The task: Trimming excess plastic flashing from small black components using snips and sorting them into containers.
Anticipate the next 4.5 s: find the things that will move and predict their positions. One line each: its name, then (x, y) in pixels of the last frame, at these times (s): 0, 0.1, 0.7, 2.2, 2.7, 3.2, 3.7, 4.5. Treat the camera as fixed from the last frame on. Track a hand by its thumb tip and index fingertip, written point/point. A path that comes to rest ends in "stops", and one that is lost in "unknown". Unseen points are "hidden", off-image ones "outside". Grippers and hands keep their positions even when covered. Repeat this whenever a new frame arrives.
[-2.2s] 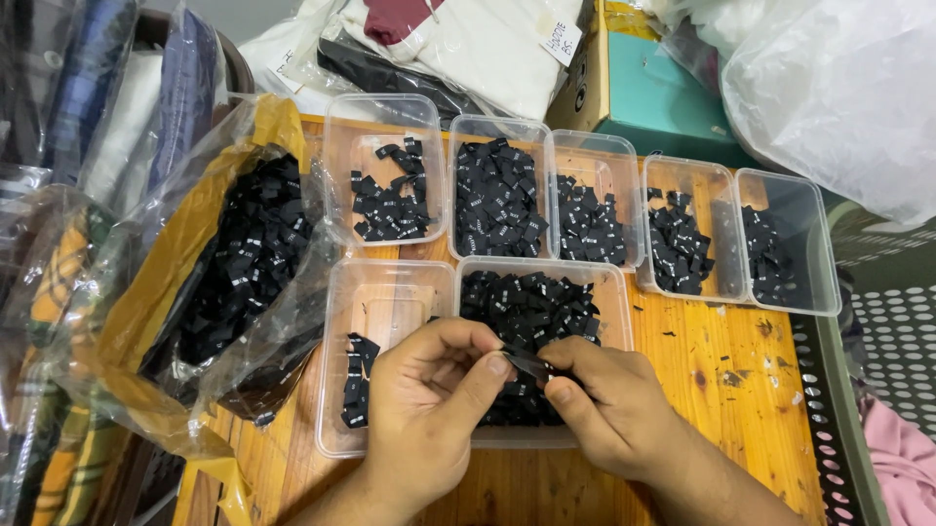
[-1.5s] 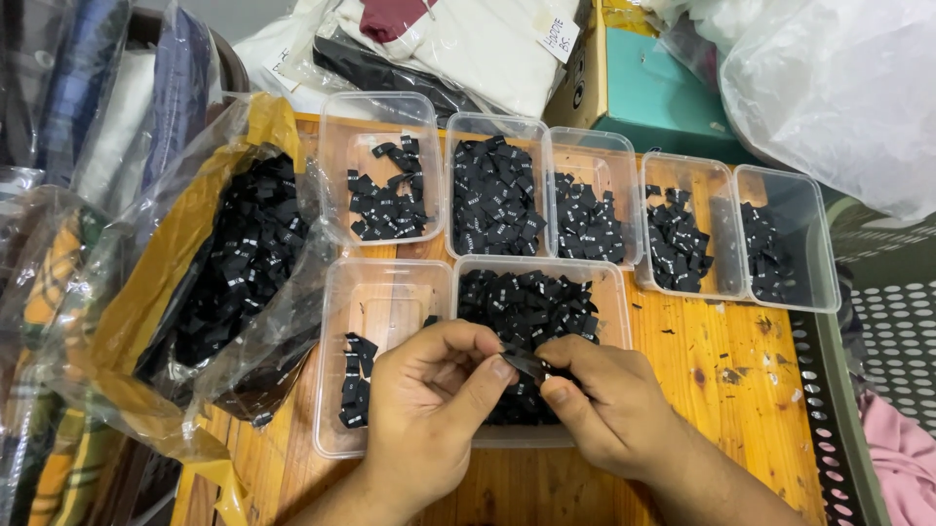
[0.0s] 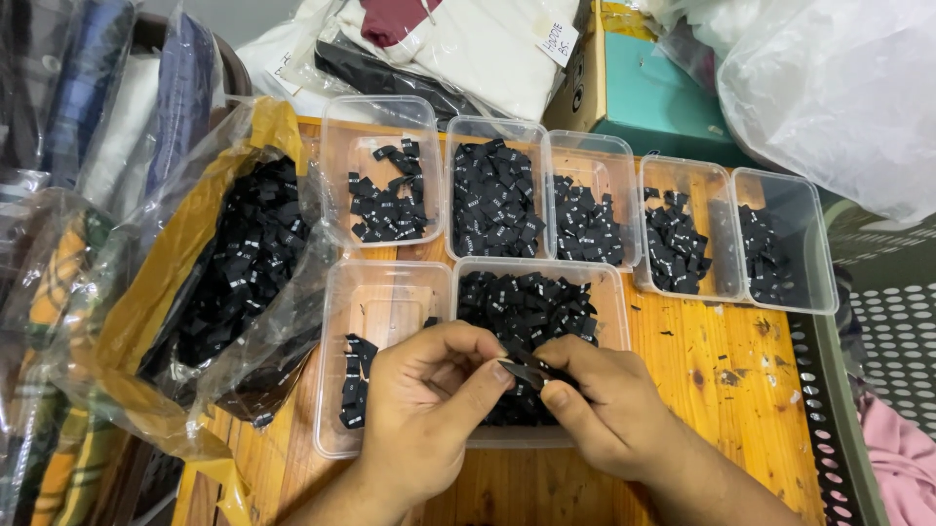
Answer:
black thread snips with white handle: (540, 371) (540, 371) (538, 371) (539, 373) (555, 352) (539, 368) (538, 368) (548, 365)
right hand: (550, 389)/(535, 376) (549, 390)/(535, 377) (549, 386)/(535, 378) (546, 389)/(533, 376) (573, 367)/(551, 368) (550, 386)/(536, 376) (549, 385)/(535, 376) (560, 379)/(543, 374)

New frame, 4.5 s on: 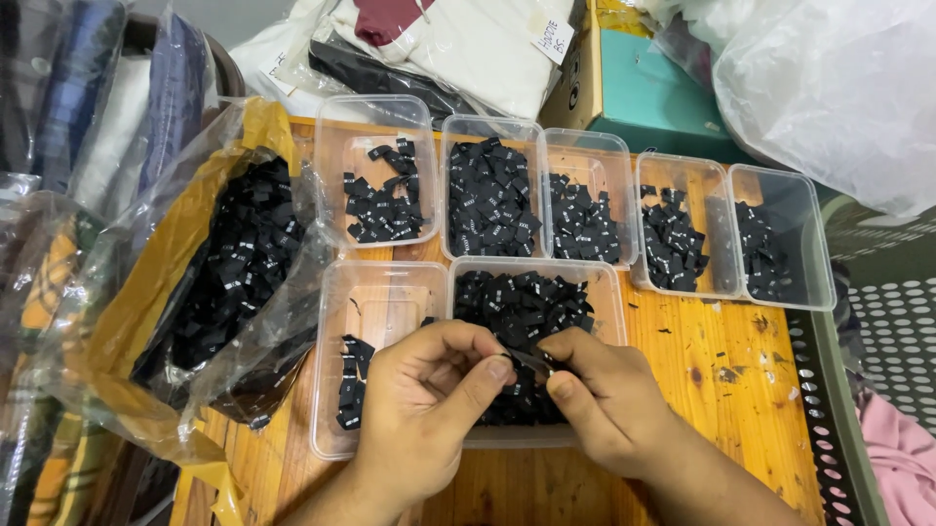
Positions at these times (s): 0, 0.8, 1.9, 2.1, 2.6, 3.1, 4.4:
black thread snips with white handle: (544, 365) (535, 366) (531, 361) (521, 357) stops
small black size label: (506, 355) (503, 353) (495, 336) stops
left hand: (503, 364)/(500, 361) (503, 361)/(499, 355) (491, 354)/(481, 326) (493, 355)/(480, 332) (489, 353)/(476, 340) stops
right hand: (555, 379)/(539, 374) (548, 384)/(533, 378) (547, 350)/(519, 393) (542, 355)/(519, 399) (532, 362)/(527, 403) stops

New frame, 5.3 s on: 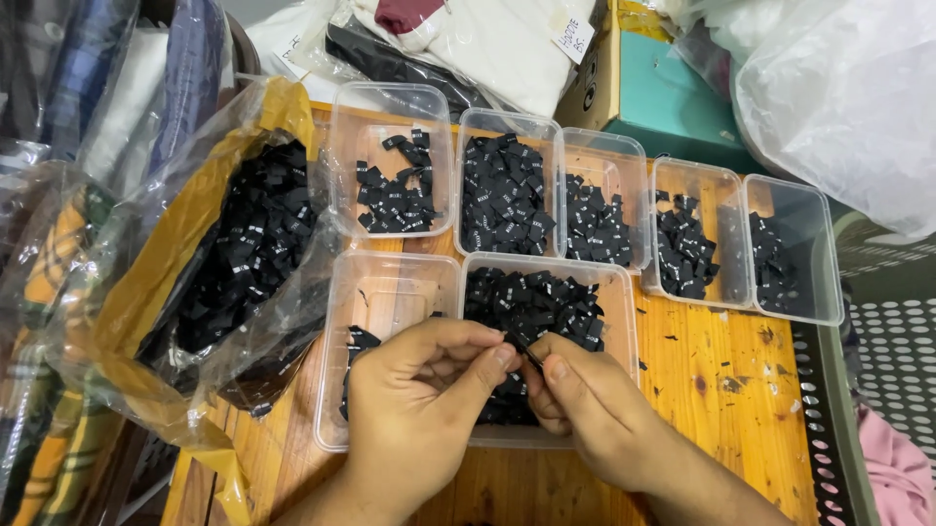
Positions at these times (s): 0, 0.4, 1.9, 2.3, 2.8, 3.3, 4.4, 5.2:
black thread snips with white handle: (534, 359) (532, 359) (546, 349) (608, 328) (599, 330) (635, 290) (603, 231) (544, 399)
small black size label: (512, 340) (512, 341) (519, 343) (543, 357) (547, 367) (582, 311) hidden hidden
left hand: (509, 356)/(501, 343) (508, 358)/(499, 342) (513, 360)/(503, 341) (531, 372)/(517, 338) (552, 388)/(528, 343) (481, 336)/(473, 310) (474, 336)/(472, 309) (447, 320)/(441, 297)
right hand: (550, 359)/(547, 406) (549, 363)/(543, 407) (566, 351)/(551, 394) (566, 360)/(556, 345) (558, 362)/(559, 368) (586, 315)/(591, 319) (568, 230)/(573, 237) (568, 390)/(524, 368)

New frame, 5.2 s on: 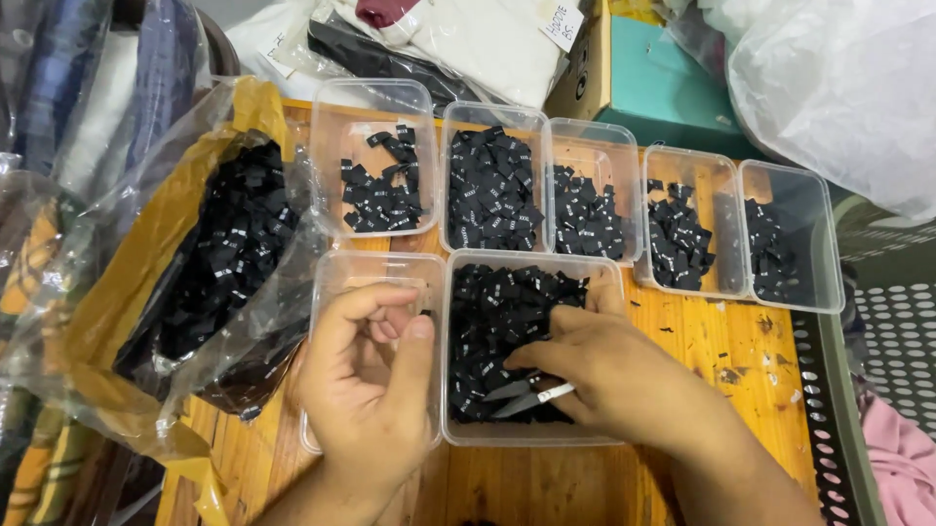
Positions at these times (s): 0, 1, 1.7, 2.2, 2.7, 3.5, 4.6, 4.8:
black thread snips with white handle: (532, 396) (586, 326) (580, 307) (579, 321) (581, 317) (589, 309) (590, 313) (605, 308)
small black size label: hidden (523, 338) (522, 347) (518, 349) (522, 353) (535, 357) (527, 318) hidden
left hand: (422, 320)/(415, 297) (414, 315)/(417, 297) (511, 362)/(520, 348) (509, 359)/(510, 348) (515, 365)/(517, 352) (511, 383)/(531, 358) (501, 379)/(546, 326) (439, 331)/(458, 298)
right hand: (557, 386)/(511, 365) (530, 343)/(529, 337) (530, 345)/(529, 338) (529, 353)/(523, 338) (534, 348)/(529, 348) (538, 334)/(536, 340) (543, 341)/(547, 339) (556, 340)/(562, 338)

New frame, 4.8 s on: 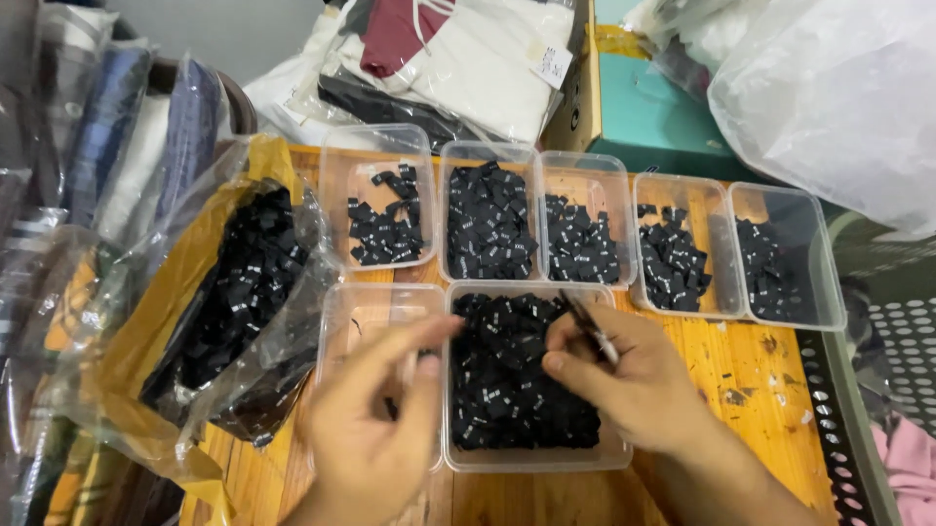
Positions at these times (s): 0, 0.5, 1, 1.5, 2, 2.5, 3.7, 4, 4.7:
black thread snips with white handle: (592, 332) (780, 264) (671, 331) (599, 368) (573, 363) (529, 375) (508, 387) stops
small black size label: hidden hidden hidden (536, 398) (514, 388) (476, 359) (477, 369) stops
left hand: (430, 356)/(446, 325) (267, 400)/(297, 356) (513, 414)/(516, 391) (508, 423)/(511, 403) (514, 405)/(504, 395) (471, 371)/(457, 345) (481, 383)/(455, 362) stops
right hand: (547, 364)/(553, 361) (720, 281)/(721, 278) (639, 345)/(625, 349) (557, 391)/(562, 396) (546, 379)/(531, 358) (542, 372)/(511, 398) (523, 389)/(512, 432) stops

